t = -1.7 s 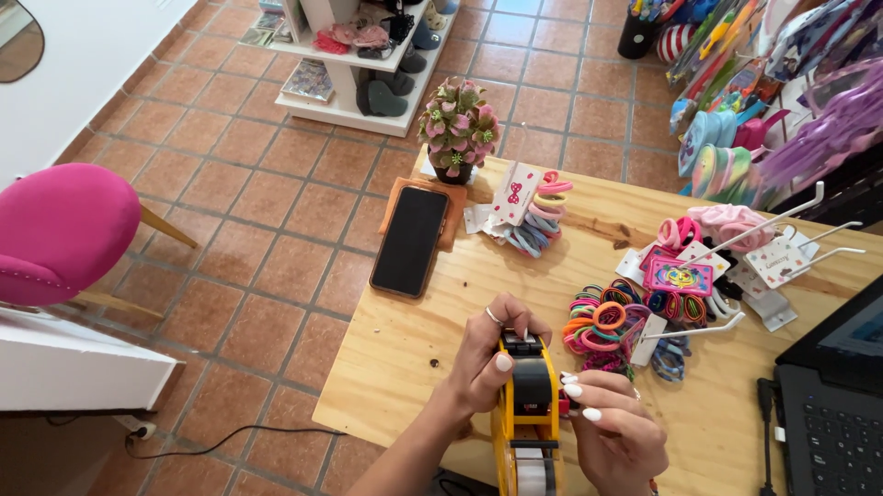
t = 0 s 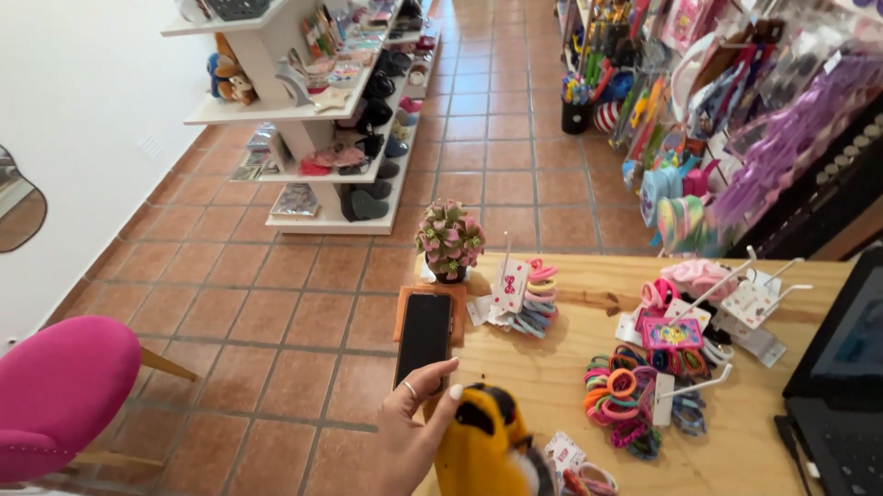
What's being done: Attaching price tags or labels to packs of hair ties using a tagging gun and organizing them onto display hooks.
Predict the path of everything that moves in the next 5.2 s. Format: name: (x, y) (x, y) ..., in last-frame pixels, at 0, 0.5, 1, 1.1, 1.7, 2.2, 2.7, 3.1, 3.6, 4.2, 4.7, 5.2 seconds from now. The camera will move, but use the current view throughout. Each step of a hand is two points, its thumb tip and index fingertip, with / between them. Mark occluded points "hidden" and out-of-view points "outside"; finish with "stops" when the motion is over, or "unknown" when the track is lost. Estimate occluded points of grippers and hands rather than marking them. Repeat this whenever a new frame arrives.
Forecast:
yellow price label gun: (480, 445) (458, 445) (470, 433) (471, 431) (474, 441) stops
small pack of hair ties on a white printed card: (577, 468) (577, 468) (577, 468) (577, 468) (577, 468) (589, 491) (595, 485) (623, 443) (652, 464) (664, 467) (667, 484) (660, 483)
left hand: (457, 391)/(457, 365) outside/(513, 440) (527, 493)/(526, 437) (527, 491)/(528, 432) (556, 484)/(554, 433) (567, 485)/(571, 443) (618, 481)/(617, 473) outside/(612, 460) (649, 461)/(639, 423) (667, 469)/(678, 435) (668, 481)/(683, 466) (651, 475)/(623, 466)

